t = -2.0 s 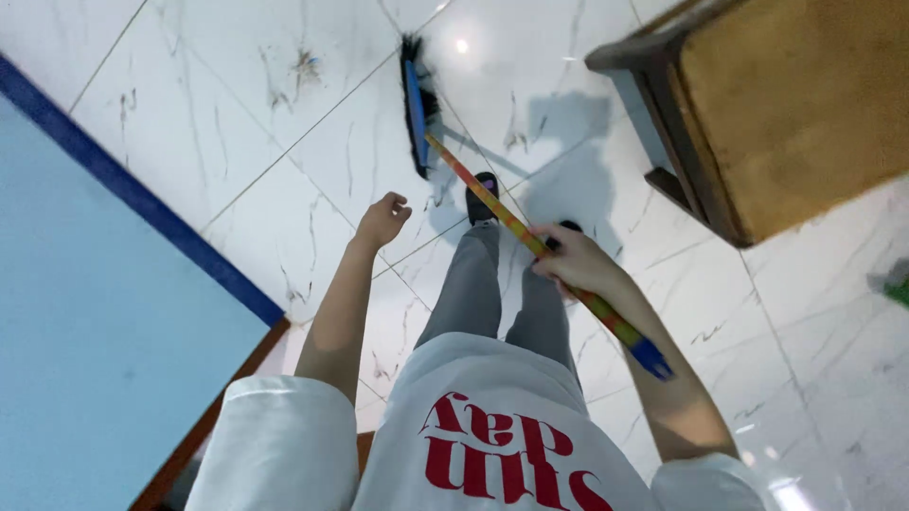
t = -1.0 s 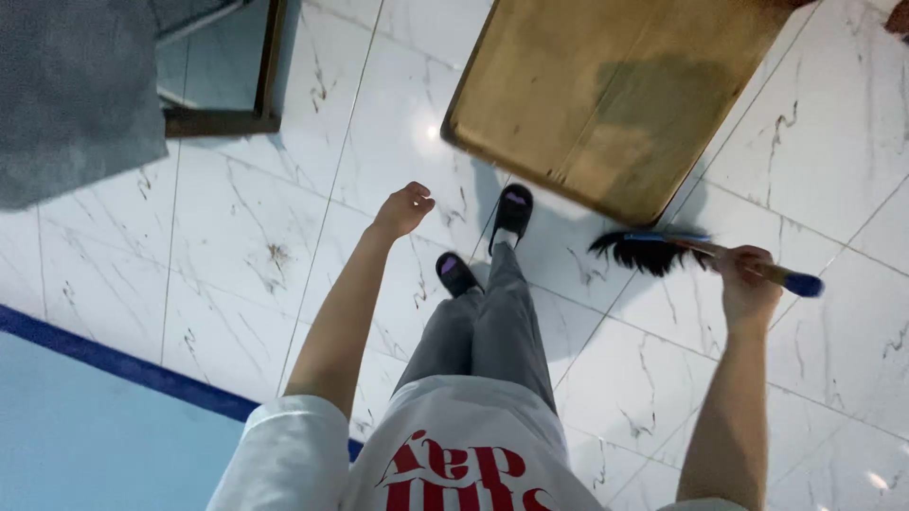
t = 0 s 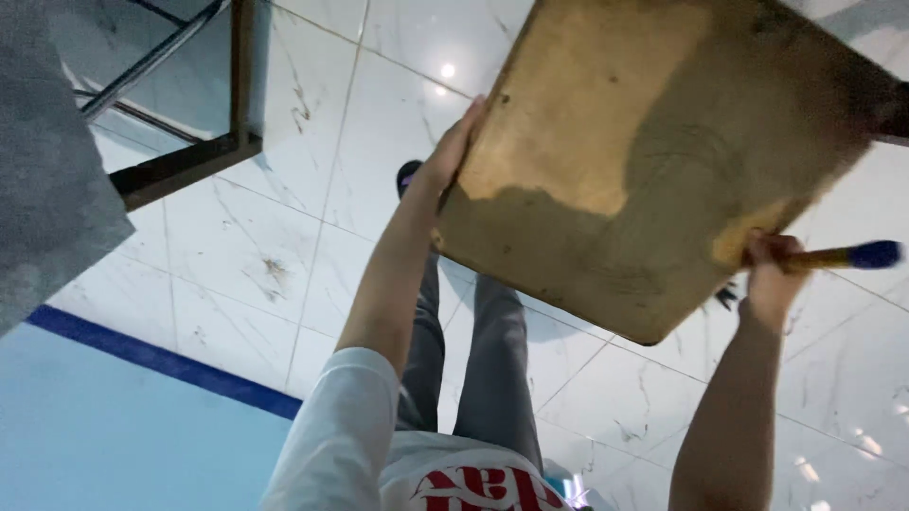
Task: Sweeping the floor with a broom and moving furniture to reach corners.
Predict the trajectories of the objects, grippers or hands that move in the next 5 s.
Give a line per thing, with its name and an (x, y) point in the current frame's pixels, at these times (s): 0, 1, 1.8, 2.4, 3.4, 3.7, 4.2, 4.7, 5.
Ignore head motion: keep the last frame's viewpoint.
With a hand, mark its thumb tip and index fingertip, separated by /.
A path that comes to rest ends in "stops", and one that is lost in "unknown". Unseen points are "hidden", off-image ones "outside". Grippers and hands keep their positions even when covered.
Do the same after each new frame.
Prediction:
broom with colorful handle and black bristles: (802, 260) (526, 83) (534, 107) (779, 332) (621, 201) (677, 224) (587, 218) (666, 328) (823, 263)
wooden chair with tan seat: (653, 163) (383, 11) (291, 19) (367, 137) stops
left hand: (474, 96)/(506, 104) (187, 21)/(128, 11) (280, 56)/(254, 72) (439, 202)/(431, 188) (426, 268)/(414, 253) (411, 280)/(400, 265) (422, 300)/(412, 285) (423, 307)/(414, 290) (430, 322)/(422, 303)
right hand: (749, 235)/(756, 236) (529, 5)/(540, 6) (528, 62)/(548, 68) (835, 430)/(832, 432) (651, 311)/(670, 268) (722, 341)/(730, 282) (632, 321)/(640, 261) (737, 491)/(753, 442) (801, 372)/(836, 364)

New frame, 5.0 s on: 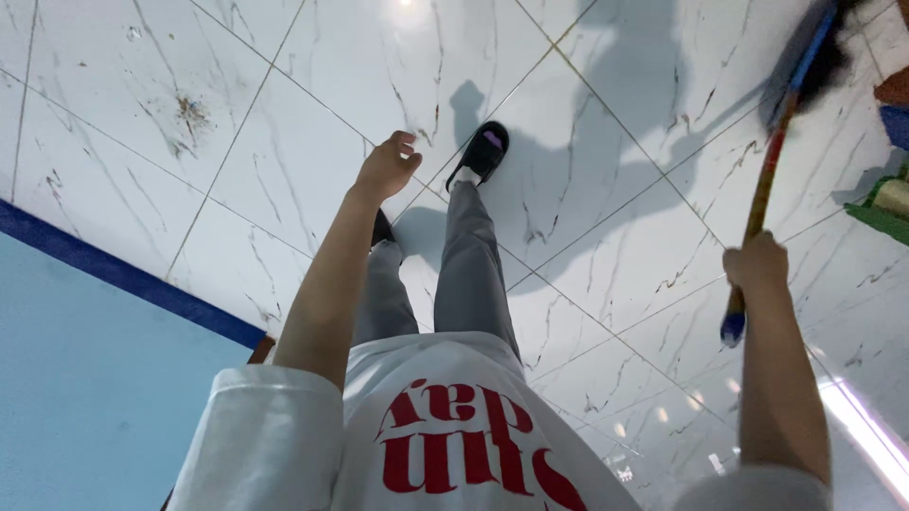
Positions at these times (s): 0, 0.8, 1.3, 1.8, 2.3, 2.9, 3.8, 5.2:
broom with colorful handle and black bristles: (768, 163) (291, 211) (453, 236) (288, 269) (286, 200) (263, 62) (279, 152) (257, 218)
left hand: (416, 159)/(408, 141) (281, 235)/(276, 221) (250, 253)/(247, 241) (280, 256)/(276, 245) (270, 240)/(263, 231) (285, 222)/(283, 215) (248, 251)/(248, 246) (157, 269)/(160, 261)
right hand: (726, 255)/(750, 252) (337, 286)/(342, 247) (466, 349)/(488, 322) (309, 336)/(323, 318) (372, 287)/(363, 242) (320, 140)/(330, 130) (341, 218)/(352, 202) (283, 273)/(295, 274)

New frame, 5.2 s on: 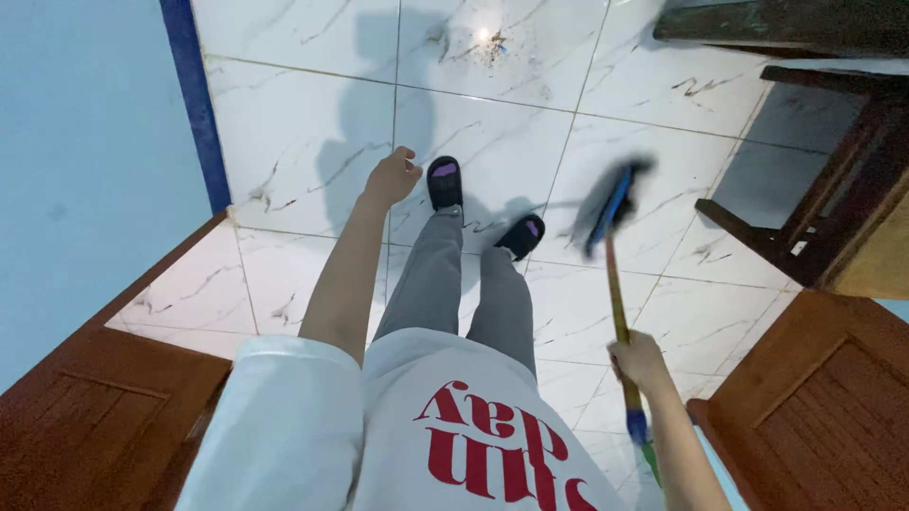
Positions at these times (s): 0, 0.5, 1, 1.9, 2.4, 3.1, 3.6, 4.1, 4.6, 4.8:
broom with colorful handle and black bristles: (615, 284) (517, 97) (582, 60) (620, 235) (472, 114) outside (459, 266) (476, 61) (422, 73) (397, 249)
left hand: (418, 169)/(410, 155) (399, 185)/(389, 174) (412, 172)/(402, 160) (401, 187)/(391, 176) (391, 193)/(381, 183) (406, 189)/(395, 185) (413, 241)/(402, 240) (425, 256)/(417, 257) (402, 260)/(395, 260) (372, 258)/(366, 258)
right hand: (610, 340)/(616, 348) (510, 146)/(508, 156) (561, 154)/(567, 135) (617, 329)/(629, 337) (471, 152)/(484, 153) (675, 39)/(659, 94) (554, 248)/(560, 251) (578, 45)/(586, 46) (498, 98)/(526, 121) (471, 251)/(488, 257)

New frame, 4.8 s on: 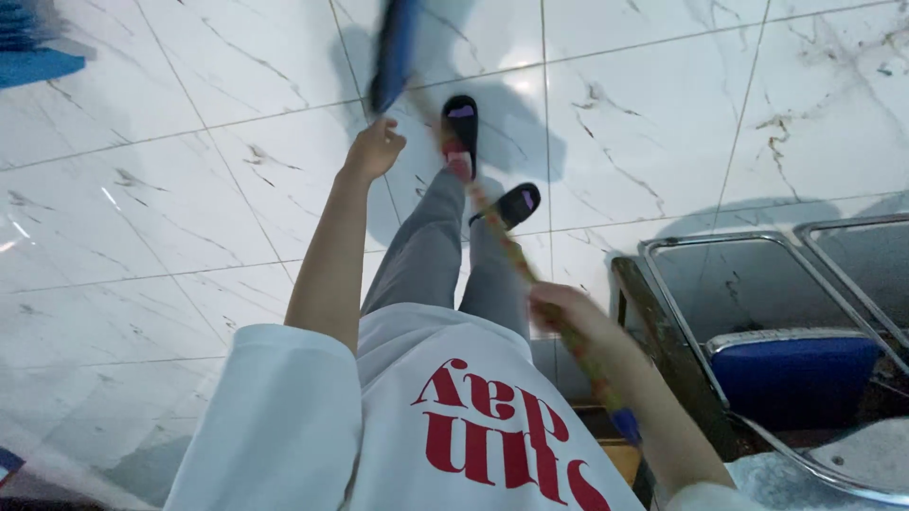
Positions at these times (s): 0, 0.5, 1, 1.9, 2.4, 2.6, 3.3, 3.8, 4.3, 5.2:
broom with colorful handle and black bristles: (483, 206) (539, 132) (692, 64) outside outside outside outside outside (656, 60) outside
left hand: (402, 139)/(390, 125) (361, 79)/(352, 63) (392, 58)/(380, 43) (460, 50)/(442, 40) outside outside outside outside outside outside
right hand: (530, 288)/(528, 303) (570, 207)/(565, 208) (664, 176)/(660, 163) (741, 16)/(730, 22) outside (865, 108)/(818, 97) outside outside (672, 123)/(661, 123) outside

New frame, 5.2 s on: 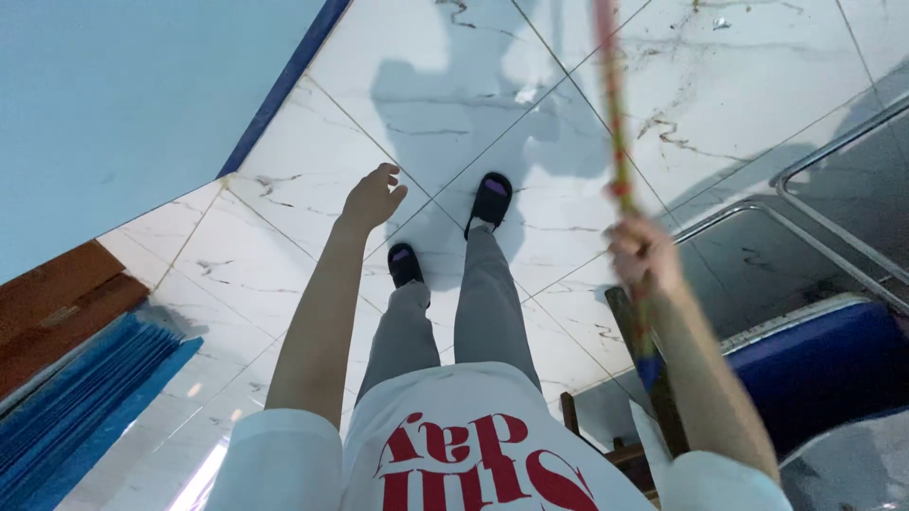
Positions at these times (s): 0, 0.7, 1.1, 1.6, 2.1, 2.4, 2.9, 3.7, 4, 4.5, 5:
broom with colorful handle and black bristles: (615, 121) (580, 194) (753, 160) (640, 157) (525, 344) (534, 317) (663, 215) (616, 234) (754, 121) (694, 287) (712, 65)
left hand: (404, 187)/(393, 169) (427, 186)/(417, 167) (438, 167)/(430, 146) (421, 96)/(418, 73) (430, 101)/(432, 79) (462, 128)/(469, 109) (431, 87)/(435, 64) (560, 110)/(562, 89) (556, 105)/(560, 84) (576, 93)/(580, 71) outside
right hand: (625, 216)/(608, 199) (615, 256)/(609, 245) (732, 179)/(736, 156) (593, 247)/(587, 272) (461, 396)/(456, 412) (520, 318)/(513, 330) (636, 220)/(636, 216) (567, 250)/(562, 254) (716, 136)/(713, 134) (629, 352)/(636, 343) (647, 81)/(635, 88)

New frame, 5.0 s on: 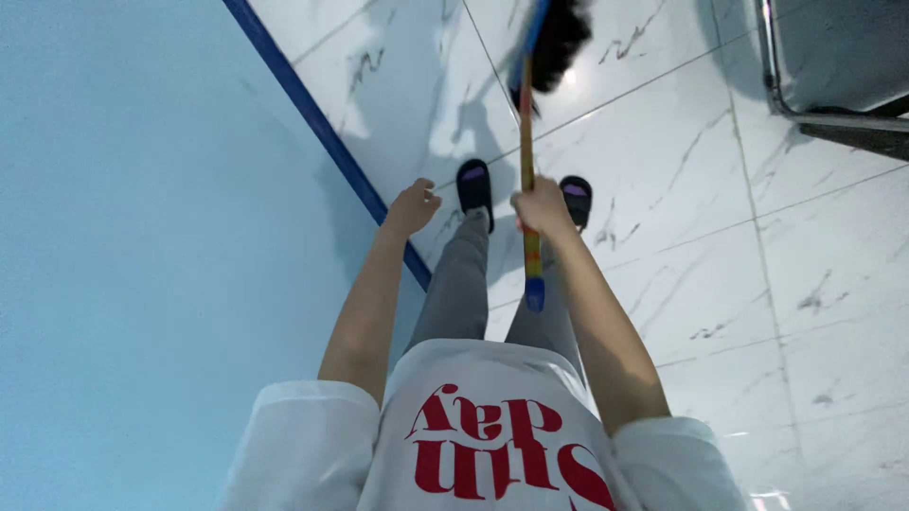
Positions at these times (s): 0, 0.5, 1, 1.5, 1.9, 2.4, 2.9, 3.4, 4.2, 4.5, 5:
broom with colorful handle and black bristles: (527, 142) (594, 146) (791, 24) outside outside (614, 2) (571, 140) (585, 316) (717, 416) (722, 402) (745, 378)
blue folding chair with chrome frame: (845, 57) (845, 57) (845, 57) outside outside outside (729, 220) (704, 355) (784, 434) (784, 430) (805, 415)
left hand: (440, 196)/(433, 181) (462, 163)/(459, 140) (751, 123)/(751, 103) (767, 8)/outside outside (656, 20)/outside (569, 159)/(627, 175) (581, 331)/(610, 343) (717, 432)/(752, 441) (714, 426)/(748, 433) (737, 396)/(787, 395)
right hand: (518, 198)/(522, 203) (593, 246)/(591, 226) (885, 151)/(873, 133) outside outside (814, 283)/(844, 237) (660, 431)/(682, 414) outside outside outside outside

